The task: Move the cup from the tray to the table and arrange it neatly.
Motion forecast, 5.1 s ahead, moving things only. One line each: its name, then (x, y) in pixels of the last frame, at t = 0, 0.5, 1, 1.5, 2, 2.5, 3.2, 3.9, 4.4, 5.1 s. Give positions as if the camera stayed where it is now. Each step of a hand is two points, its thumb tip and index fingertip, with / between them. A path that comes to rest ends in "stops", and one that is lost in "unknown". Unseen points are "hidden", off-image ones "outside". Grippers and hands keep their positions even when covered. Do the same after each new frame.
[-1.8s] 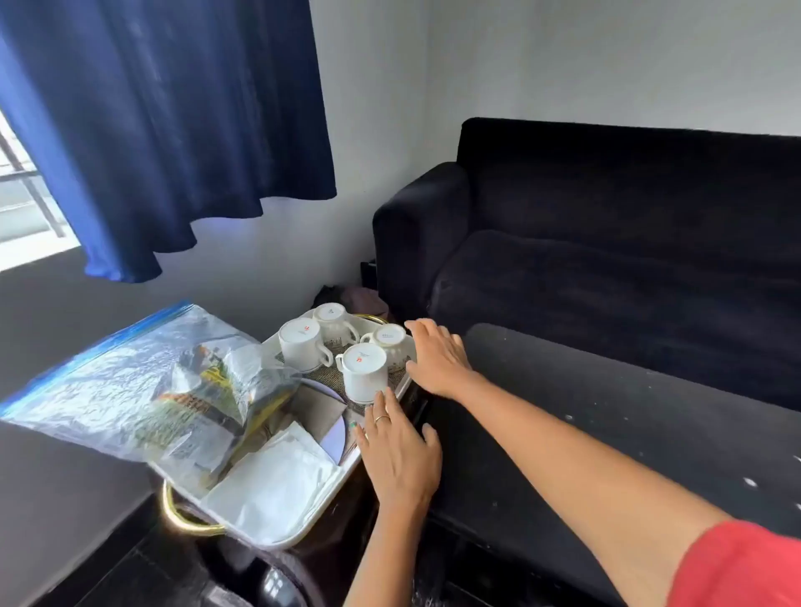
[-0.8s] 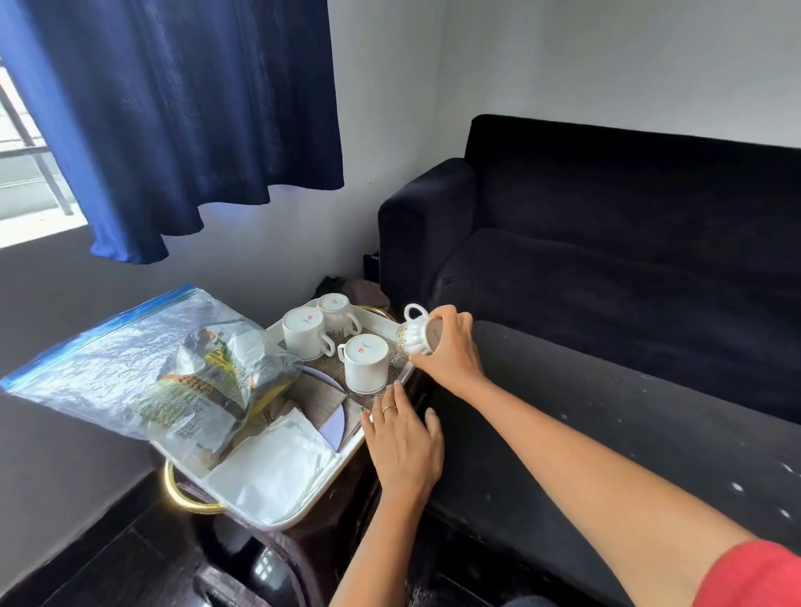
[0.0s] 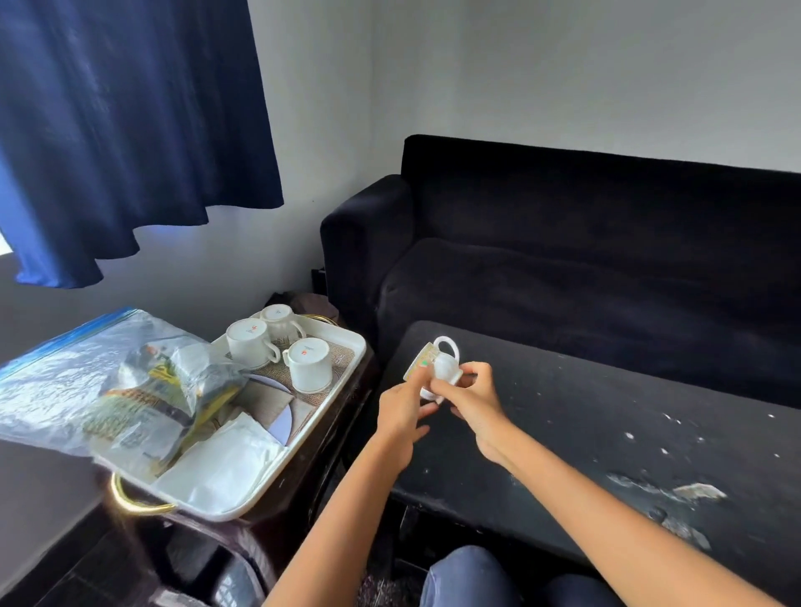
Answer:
small gold-patterned white teacup: (433, 367) (487, 412) (517, 456) (521, 448) (521, 437) stops
fluted gold-patterned white teacup: (279, 322) (279, 322) (279, 322) (279, 322) (279, 322) (279, 322) (279, 322) (279, 322) (282, 322) (321, 291)
left hand: (433, 369)/(442, 382) (484, 418)/(485, 408) (524, 480)/(504, 444) (506, 494)/(490, 442) (512, 496)/(493, 435) (499, 517)/(481, 460) (395, 400)/(378, 366) (363, 412)/(313, 391) (352, 415)/(316, 387) (366, 391)/(339, 379)
right hand: (422, 381)/(452, 370) (491, 426)/(490, 404) (514, 490)/(527, 456) (514, 471)/(526, 444) (516, 458)/(528, 431) (548, 502)/(558, 476) (430, 412)/(424, 410) (307, 326)/(312, 331) (294, 338)/(305, 329) (344, 296)/(345, 303)

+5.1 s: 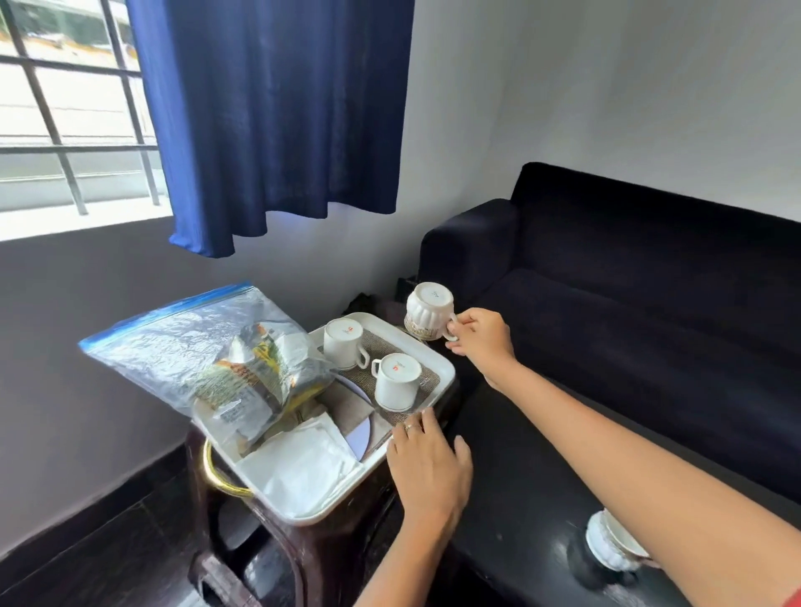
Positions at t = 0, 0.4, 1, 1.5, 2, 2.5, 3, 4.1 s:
fluted gold-patterned white teacup: (429, 310) (483, 397) (546, 456) (634, 581) outside outside (727, 602) (724, 592)
left hand: (456, 431)/(428, 408) (437, 393)/(478, 417) (564, 466)/(568, 465) outside/(629, 550) outside/(607, 579) (641, 597)/(575, 509) (630, 561)/(583, 502) outside/(567, 535)
right hand: (452, 321)/(451, 329) (512, 414)/(510, 424) (574, 467)/(573, 445) (635, 606)/(617, 541) outside outside/(737, 605) outside/(729, 585) outside

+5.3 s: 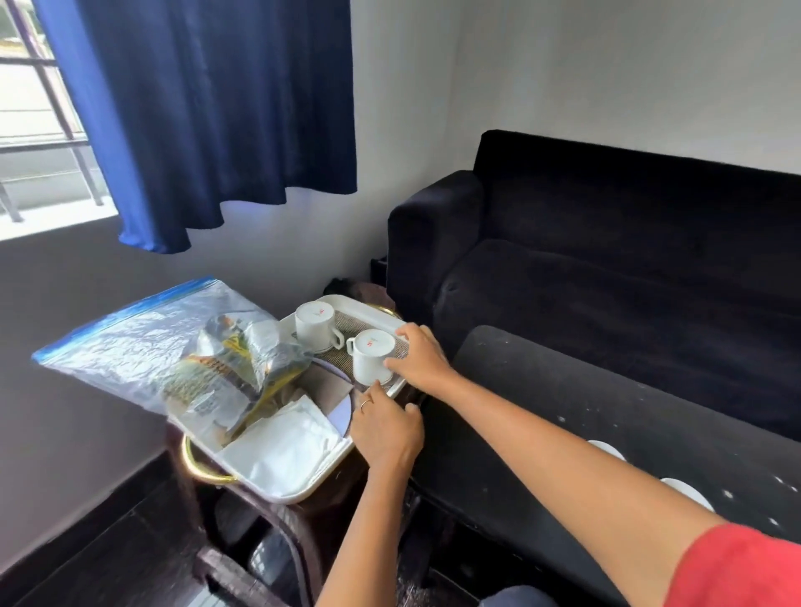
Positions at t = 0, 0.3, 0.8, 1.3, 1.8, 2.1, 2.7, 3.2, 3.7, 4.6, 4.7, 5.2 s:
plain white mug: (373, 357) (370, 356) (380, 356) (468, 359) (479, 386) (518, 404) (580, 499) (592, 521) (590, 516) stops
left hand: (404, 404)/(371, 380) (409, 404)/(377, 388) (391, 395)/(378, 381) (446, 352)/(471, 377) (479, 373)/(481, 386) (512, 392)/(521, 407) (563, 493)/(570, 476) (559, 531)/(559, 541) (573, 555)/(590, 526) (478, 438)/(481, 455) (449, 404)/(449, 403) (380, 421)/(373, 392)
right hand: (387, 361)/(397, 333) (355, 369)/(380, 331) (365, 368)/(395, 334) (444, 387)/(488, 348) (511, 390)/(508, 393) (538, 414)/(522, 403) (572, 520)/(591, 479) (569, 543)/(609, 509) (566, 533)/(608, 503) (528, 535)/(521, 531) (502, 494)/(491, 493) (378, 364)/(376, 365)

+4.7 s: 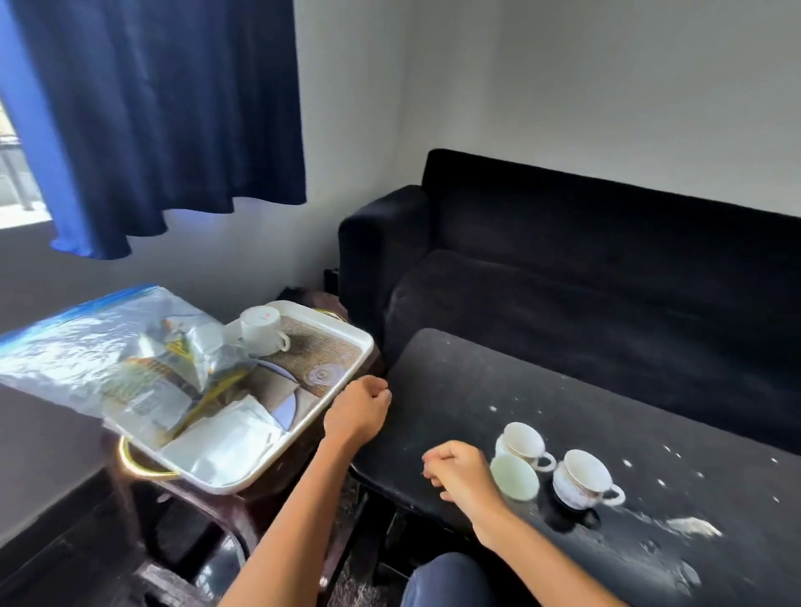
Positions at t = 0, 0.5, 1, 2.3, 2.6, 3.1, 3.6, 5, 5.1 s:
plain white mug: (513, 479) (513, 479) (513, 479) (513, 479) (513, 479) (513, 479) (513, 479) (526, 493) (524, 492)
plain white mug: (262, 329) (262, 329) (261, 328) (402, 383) (437, 401) (493, 431) (559, 500) (570, 524) (570, 523)
left hand: (386, 392)/(387, 392) (323, 413)/(317, 387) (323, 409)/(320, 391) (379, 357)/(394, 378) (434, 387)/(433, 402) (502, 451)/(503, 419) (531, 523)/(526, 453) (555, 518)/(528, 458) (548, 511)/(520, 454)
right hand: (430, 469)/(420, 468) (321, 360)/(319, 361) (276, 342)/(280, 341) (429, 391)/(423, 384) (475, 402)/(465, 398) (506, 440)/(492, 416) (562, 532)/(559, 468) (569, 549)/(584, 487) (570, 551)/(588, 484)

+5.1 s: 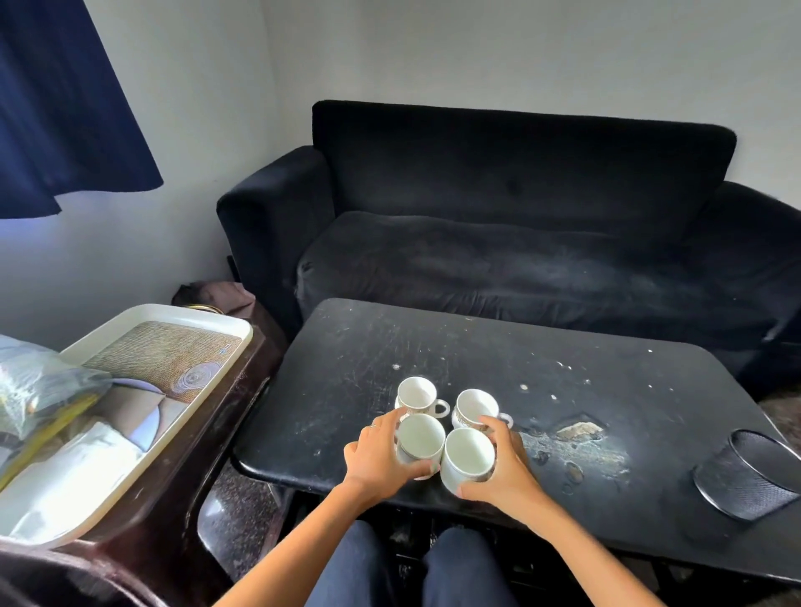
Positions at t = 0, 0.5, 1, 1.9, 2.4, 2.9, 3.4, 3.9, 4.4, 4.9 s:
small gold-patterned white teacup: (417, 397) (417, 397) (416, 395) (434, 335) (436, 326) stops
fluted gold-patterned white teacup: (476, 408) (476, 408) (476, 408) (476, 408) (476, 408) (476, 408) (476, 408) (476, 408) (476, 409) (476, 375)
left hand: (436, 457)/(410, 408) (387, 410)/(381, 394) (413, 415)/(411, 388) (427, 346)/(426, 333) (427, 358)/(425, 337) (430, 359)/(419, 330) (431, 360)/(420, 335) (423, 393)/(428, 391) (457, 378)/(456, 409) (465, 368)/(472, 369)
right hand: (454, 490)/(474, 420) (441, 391)/(441, 378) (415, 397)/(418, 377) (451, 334)/(447, 344) (421, 336)/(435, 324) (429, 339)/(438, 319) (438, 330)/(456, 317) (494, 393)/(491, 392) (480, 427)/(483, 420) (481, 387)/(487, 374)

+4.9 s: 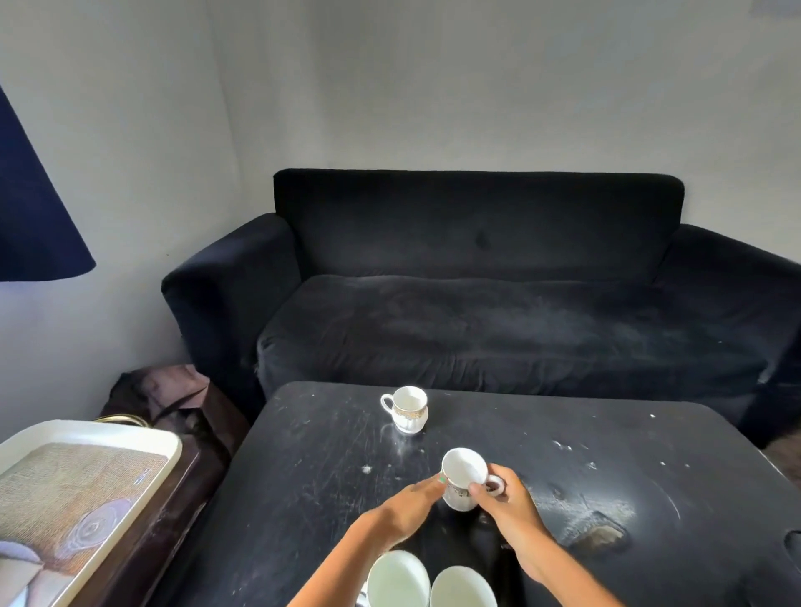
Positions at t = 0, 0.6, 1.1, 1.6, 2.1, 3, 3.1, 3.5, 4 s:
fluted gold-patterned white teacup: (463, 478) (452, 418) (450, 414) stops
plain white mug: (398, 582) (398, 582) (398, 582) (398, 582) (398, 582) (398, 582) (396, 593) (394, 576) (392, 513)
left hand: (448, 474)/(456, 470) (422, 437)/(376, 417) (419, 427)/(386, 411) (414, 425)/(391, 415) (410, 439)/(386, 420) outside/(358, 591) outside/(362, 596) outside/(367, 574) (400, 534)/(356, 508)
right hand: (470, 492)/(476, 472) (456, 421)/(471, 406) (434, 436)/(477, 405) (437, 432)/(464, 411) (442, 439)/(483, 405) outside/(430, 549) outside/(423, 546) outside/(408, 539) (392, 535)/(404, 488)

